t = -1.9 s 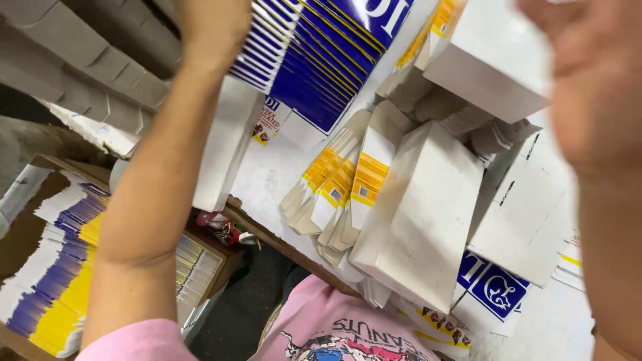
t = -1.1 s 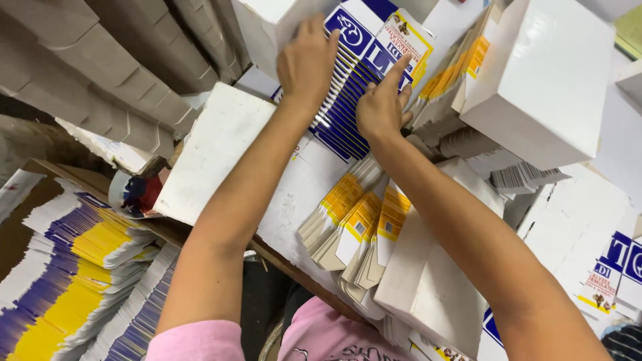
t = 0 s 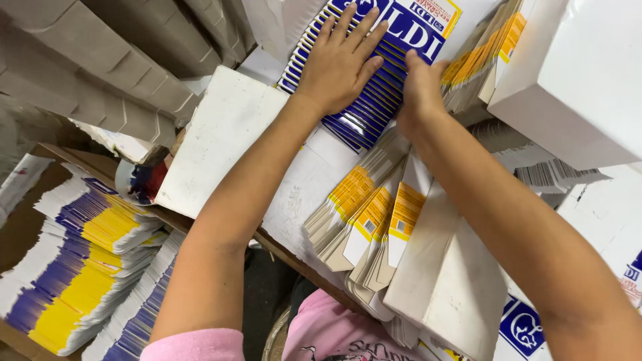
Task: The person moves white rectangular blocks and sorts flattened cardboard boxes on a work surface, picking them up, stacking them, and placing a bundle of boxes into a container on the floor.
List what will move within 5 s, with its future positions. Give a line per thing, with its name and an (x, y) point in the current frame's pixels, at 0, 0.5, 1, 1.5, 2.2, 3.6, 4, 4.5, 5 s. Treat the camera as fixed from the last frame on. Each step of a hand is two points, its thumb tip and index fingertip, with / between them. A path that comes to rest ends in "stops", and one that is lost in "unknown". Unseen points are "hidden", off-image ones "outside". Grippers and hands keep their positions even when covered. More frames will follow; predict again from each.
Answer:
stack of flat blue cartons: (366, 62) (375, 65) (375, 70) (371, 69) (368, 72) (356, 71) (356, 69) (373, 106) (383, 104)
white rectangular block: (221, 140) (221, 140) (221, 140) (221, 140) (221, 140) (221, 140) (233, 156) (403, 16) (386, 23)
left hand: (381, 61)/(384, 21) (310, 128)/(385, 33) (315, 119)/(390, 38) (367, 74)/(383, 37) (366, 61)/(371, 17) (309, 99)/(286, 45) (259, 177)/(211, 118) (397, 64)/outside (382, 30)/outside
right hand: (415, 49)/(436, 52) (410, 59)/(424, 67) (418, 60)/(447, 61) (383, 86)/(416, 27) (382, 96)/(383, 36) (381, 87)/(405, 32) (381, 90)/(405, 25) (396, 87)/(446, 21) (407, 112)/(422, 21)

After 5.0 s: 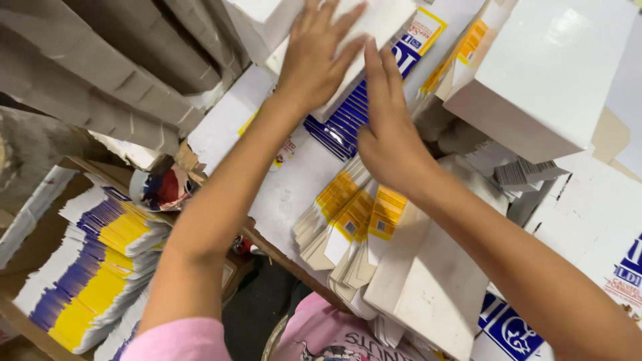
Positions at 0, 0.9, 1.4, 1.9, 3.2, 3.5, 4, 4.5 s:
white rectangular block: (346, 45) (337, 99) stops
white block with black marks: (582, 221) (582, 221) (582, 221) (582, 221) (570, 223) (567, 199) (576, 212) (584, 256)
bundle of flat blue LDI cartons: (507, 329) (507, 329) (507, 329) (507, 329) (482, 312) (482, 309) (484, 304) (476, 319)
left hand: (350, 50)/(353, 12) (288, 168)/(272, 138) (308, 139)/(299, 112) unknown
right hand: (377, 125)/(379, 41) (534, 326)/(568, 259) outside/(606, 325) outside (565, 204)/outside (546, 178)/(628, 161) (536, 199)/(627, 182) (553, 332)/(595, 329)

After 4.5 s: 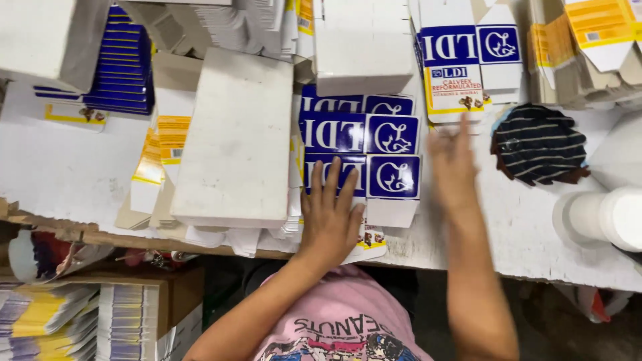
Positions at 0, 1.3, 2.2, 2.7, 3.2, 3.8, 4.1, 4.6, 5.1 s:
large white rectangular block: (237, 137) (237, 137) (237, 137) (265, 142) (248, 128) (170, 114) (170, 118) (181, 119) (181, 119)
bundle of flat blue LDI cartons: (359, 165) (428, 204) (420, 308) (131, 238) (139, 267) (183, 229) (141, 254) (212, 260) (331, 228)
left hand: (361, 207)/(355, 170) (415, 234)/(390, 141) (348, 326)/(358, 273) (64, 234)/(59, 181) (48, 230)/(91, 197) (116, 232)/(118, 187) (121, 240)/(120, 194) (125, 301)/(113, 242) (261, 274)/(237, 214)
right hand: (427, 133)/(463, 107) (432, 238)/(474, 165) unknown

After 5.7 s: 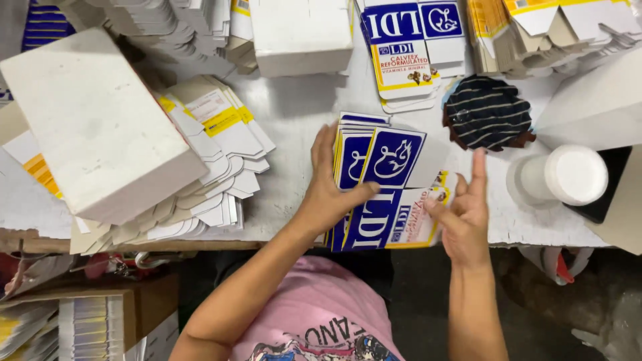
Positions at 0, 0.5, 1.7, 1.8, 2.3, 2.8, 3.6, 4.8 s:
bundle of flat blue LDI cartons: (386, 189) (397, 188) (411, 207) (410, 214) (381, 206) (448, 177) (442, 173) (349, 183)
left hand: (372, 188)/(331, 123) (368, 221)/(340, 140) (397, 217)/(364, 188) (400, 227)/(376, 190) (365, 213)/(325, 148) (362, 236)/(369, 174) (356, 220)/(360, 171) (364, 171)/(338, 140)
right hand: (441, 195)/(482, 150) (458, 180)/(470, 147) (479, 224)/(593, 173) (511, 201)/(603, 141) (457, 186)/(446, 164) (469, 140)/(467, 135) (482, 142)/(494, 130) (370, 153)/(389, 107)

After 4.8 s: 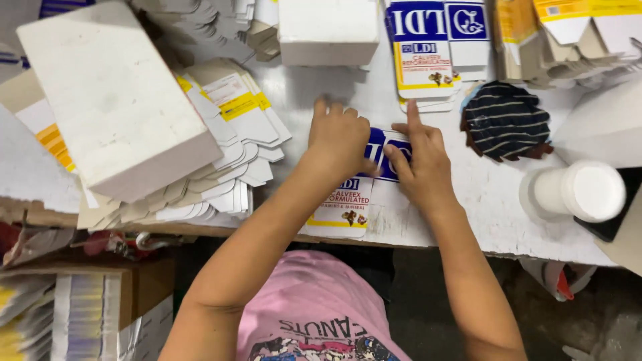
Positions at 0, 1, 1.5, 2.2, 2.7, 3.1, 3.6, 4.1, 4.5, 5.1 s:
bundle of flat blue LDI cartons: (366, 175) (358, 165) (357, 126) stops
flat LDI carton: (435, 38) (435, 38) (451, 29) (372, 206) (383, 192) (378, 192) (380, 192) (376, 194) (368, 192) (361, 194)
left hand: (381, 164)/(357, 130) (368, 202)/(384, 183) (379, 202)/(381, 157) (351, 157)/(358, 141) (363, 191)/(343, 144) (361, 211)/(334, 157) (362, 211)/(336, 157) (360, 209)/(333, 160) (360, 208)/(331, 159) (361, 209)/(335, 169)
right hand: (390, 146)/(414, 100) (396, 168)/(424, 102) (431, 100)/(507, 41) (408, 191)/(436, 137) (412, 184)/(469, 139) (542, 198)/(605, 175) (554, 206)/(584, 195) (539, 218)/(543, 192) (433, 184)/(424, 162) (392, 188)/(397, 155)

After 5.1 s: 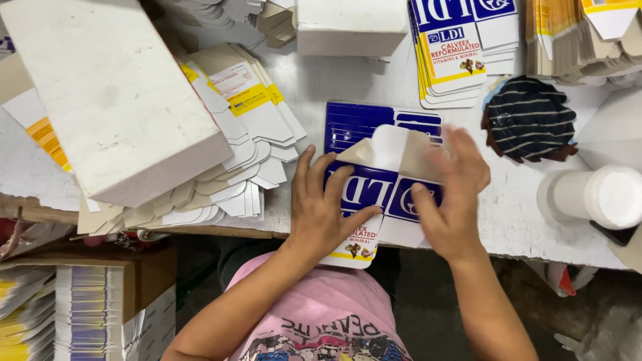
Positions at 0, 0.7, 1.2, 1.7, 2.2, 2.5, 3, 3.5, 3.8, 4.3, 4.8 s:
flat LDI carton: (381, 196) (378, 203) (375, 204) (332, 253) stops
flat LDI carton: (461, 28) (461, 28) (462, 20) (400, 184) (400, 227) (392, 194) (392, 193) (384, 191) (395, 203) (380, 198) (378, 199)
left hand: (376, 209)/(350, 166) (366, 177)/(371, 160) (375, 207)/(406, 181) (369, 182)/(377, 181) (376, 186)/(382, 172) (362, 174)/(353, 134) (372, 194)/(360, 158) (371, 192)/(351, 156) (373, 197)/(361, 178) (353, 165)/(355, 155) (382, 209)/(411, 181)
right hand: (411, 188)/(419, 153) (415, 165)/(450, 135) (430, 77)/(506, 14) (443, 226)/(486, 160) (448, 214)/(447, 162) (428, 185)/(482, 138) (451, 177)/(453, 145) (381, 181)/(372, 150) (443, 187)/(489, 149) (429, 164)/(465, 135) (423, 112)/(506, 56)

